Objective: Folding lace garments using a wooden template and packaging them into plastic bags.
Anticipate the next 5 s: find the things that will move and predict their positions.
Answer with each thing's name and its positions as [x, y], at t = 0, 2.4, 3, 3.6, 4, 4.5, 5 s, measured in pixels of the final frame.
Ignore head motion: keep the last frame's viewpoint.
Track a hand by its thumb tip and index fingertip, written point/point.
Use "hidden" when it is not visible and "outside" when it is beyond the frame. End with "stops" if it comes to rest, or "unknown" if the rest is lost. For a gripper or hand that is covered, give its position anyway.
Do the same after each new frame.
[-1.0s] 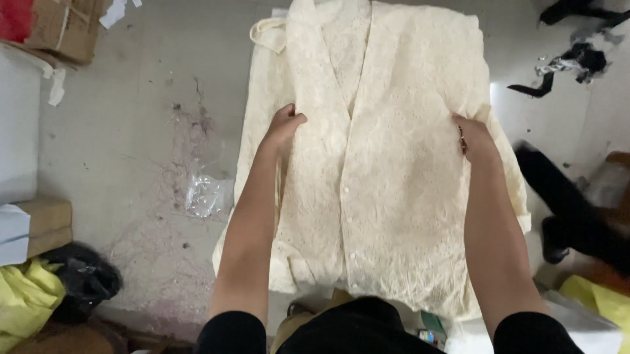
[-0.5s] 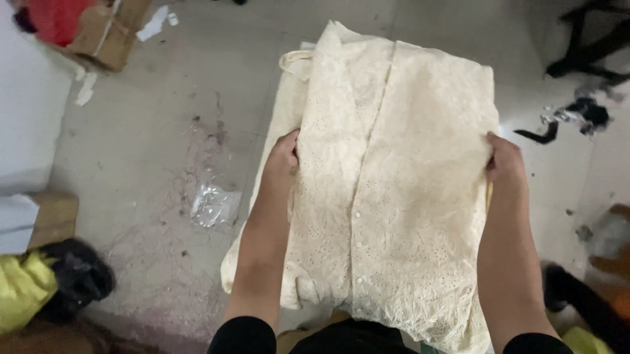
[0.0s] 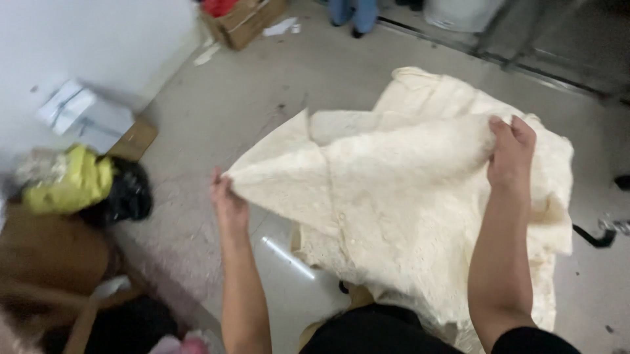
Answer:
cream lace garment: [384, 182] outside outside outside outside outside outside
left hand: [230, 178]/[221, 170] outside outside outside outside outside outside
right hand: [490, 117]/[505, 134] outside outside outside outside outside outside

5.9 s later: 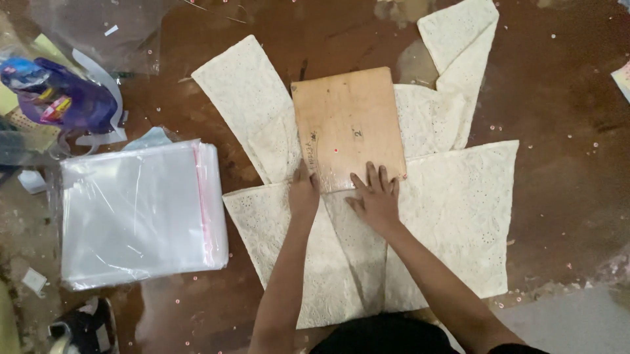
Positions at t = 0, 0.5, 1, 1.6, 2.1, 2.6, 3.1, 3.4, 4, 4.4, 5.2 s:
cream lace garment: [372, 197] [369, 203] [379, 208] [380, 195] [400, 190] [413, 194] [412, 194] [412, 200] [414, 200] [407, 189] [414, 195]
wooden template board: [348, 130] [361, 124] stops
left hand: [313, 176]/[303, 161] [271, 303]/[259, 292] [337, 326]/[346, 312] [297, 287]/[277, 275] [341, 304]/[328, 270] [376, 295]/[365, 265] [384, 298]/[379, 271] [355, 324]/[360, 314] [357, 340]/[367, 323] [389, 300]/[381, 280] [399, 326]/[389, 290]
right hand: [350, 196]/[352, 172] [299, 239]/[307, 219] [356, 236]/[361, 219] [242, 166]/[252, 140] [333, 146]/[340, 124] [336, 211]/[329, 188] [368, 208]/[385, 185] [368, 311]/[374, 295] [402, 329]/[397, 311] [472, 164]/[474, 159] [503, 212]/[514, 205]

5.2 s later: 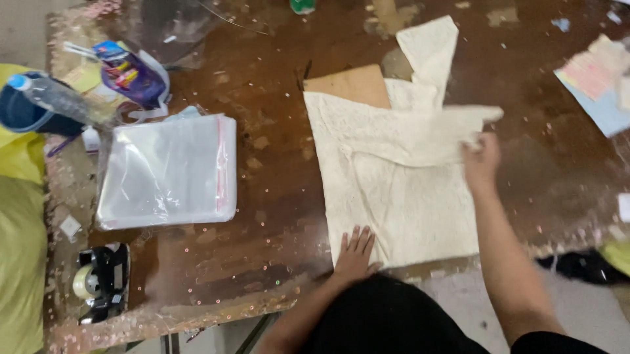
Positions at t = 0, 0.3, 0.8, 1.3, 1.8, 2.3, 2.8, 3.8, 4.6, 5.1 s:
cream lace garment: [399, 167] [392, 171] [402, 170] [393, 174] [376, 170] [378, 168] [371, 157] [357, 183] [358, 174] [353, 157]
left hand: [381, 263]/[373, 234] [381, 268]/[374, 243] [391, 212]/[387, 209] [464, 212]/[472, 209] [349, 242]/[356, 232] [405, 210]/[398, 203] [410, 224]/[400, 229] [378, 251]/[373, 242] [238, 206]/[237, 200] [267, 163]/[248, 161]
right hand: [461, 152]/[468, 145] [394, 238]/[386, 227] [424, 213]/[418, 201] [457, 139]/[459, 136] [327, 178]/[323, 170] [428, 134]/[431, 132] [412, 85]/[418, 81] [396, 274]/[386, 251] [413, 191]/[409, 184] [348, 159]/[348, 139]

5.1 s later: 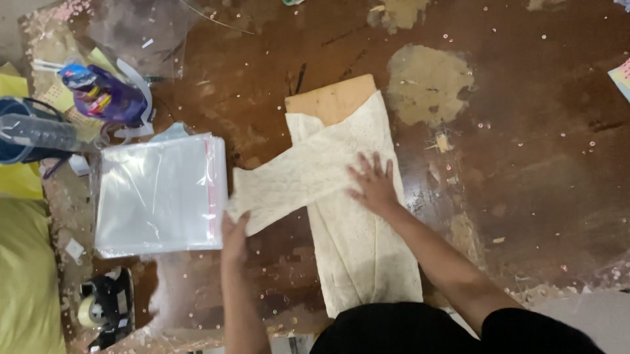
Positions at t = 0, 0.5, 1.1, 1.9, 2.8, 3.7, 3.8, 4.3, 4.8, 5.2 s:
cream lace garment: [349, 202] [348, 192] [352, 213] [355, 216] [335, 158] [352, 241] [352, 240] [359, 237] [358, 244] [357, 237]
wooden template board: [332, 99] [332, 99] [332, 99] [332, 99] [332, 99] [366, 304] [364, 304] [370, 309] [381, 315] [382, 308]
left hand: [254, 207]/[236, 200] [421, 173]/[427, 149] [373, 176]/[362, 155] [335, 216]/[340, 193] [289, 163]/[280, 162] [301, 280]/[304, 261] [301, 283]/[295, 266] [322, 285]/[315, 276] [327, 295]/[323, 276] [325, 281]/[320, 276]
right hand: [347, 190]/[348, 166] [334, 195]/[345, 184] [354, 218]/[358, 203] [407, 208]/[409, 185] [375, 145]/[383, 151] [418, 246]/[416, 228] [419, 261]/[424, 238] [443, 236]/[445, 232] [404, 265]/[411, 250] [409, 248]/[418, 235]

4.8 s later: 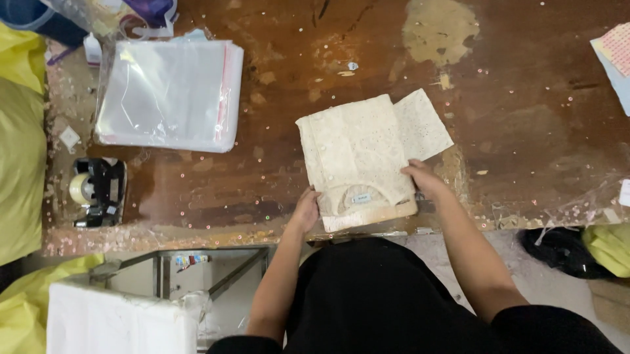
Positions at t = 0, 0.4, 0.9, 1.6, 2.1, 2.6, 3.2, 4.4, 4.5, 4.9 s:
cream lace garment: [356, 155] [355, 154] [353, 156] [351, 154] [351, 154] [343, 149] [368, 176] [357, 155] [355, 153] [399, 178]
wooden template board: [370, 215] [371, 213] [371, 213] [373, 214] [485, 214] [489, 148] stops
clear plastic bag: hidden hidden hidden hidden hidden hidden hidden [168, 91] [163, 88] [315, 136]
left hand: [323, 190]/[320, 181] [321, 188]/[315, 187] [346, 188]/[348, 168] [368, 161]/[375, 146] [356, 173]/[361, 157] [324, 181]/[299, 182] [338, 191]/[316, 182] [201, 126]/[201, 125] [204, 118]/[205, 116] [337, 185]/[336, 178]
right hand: [398, 168]/[404, 163] [404, 155]/[412, 152] [413, 130]/[418, 114] [378, 224]/[376, 227] [503, 259]/[507, 257] [347, 164]/[335, 150] [392, 159]/[406, 144] [341, 153]/[357, 154] [340, 152]/[357, 154] [385, 181]/[399, 181]

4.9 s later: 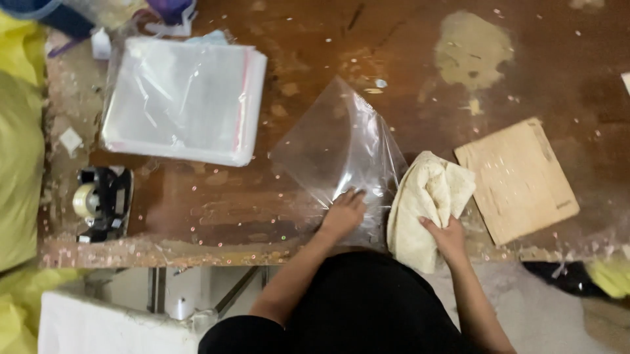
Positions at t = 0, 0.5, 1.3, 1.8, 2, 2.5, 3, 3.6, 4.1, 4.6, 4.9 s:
cream lace garment: [426, 208] [462, 238] [398, 208] [386, 194] [391, 178] [399, 178] [376, 179] [421, 166] [402, 169] [402, 173] [385, 148]
clear plastic bag: [340, 157] [358, 160] [380, 154] [372, 154] [386, 167] [397, 185] [376, 179] [428, 164] [405, 168] [404, 171] [387, 152]
left hand: [360, 210]/[359, 203] [409, 206]/[410, 184] [414, 209]/[424, 200] [422, 222]/[424, 212] [433, 275]/[448, 262] [376, 219]/[377, 223] [348, 184]/[326, 181] [449, 203]/[438, 162] [405, 239]/[415, 202] [364, 231]/[354, 204] [359, 225]/[347, 205]
right hand: [417, 216]/[429, 215] [456, 246]/[468, 244] [396, 227]/[403, 212] [387, 216]/[393, 200] [387, 209]/[394, 194] [395, 203]/[407, 186] [394, 206]/[381, 196] [416, 213]/[396, 204] [410, 236]/[410, 231] [386, 237]/[388, 216] [377, 216]/[378, 196]

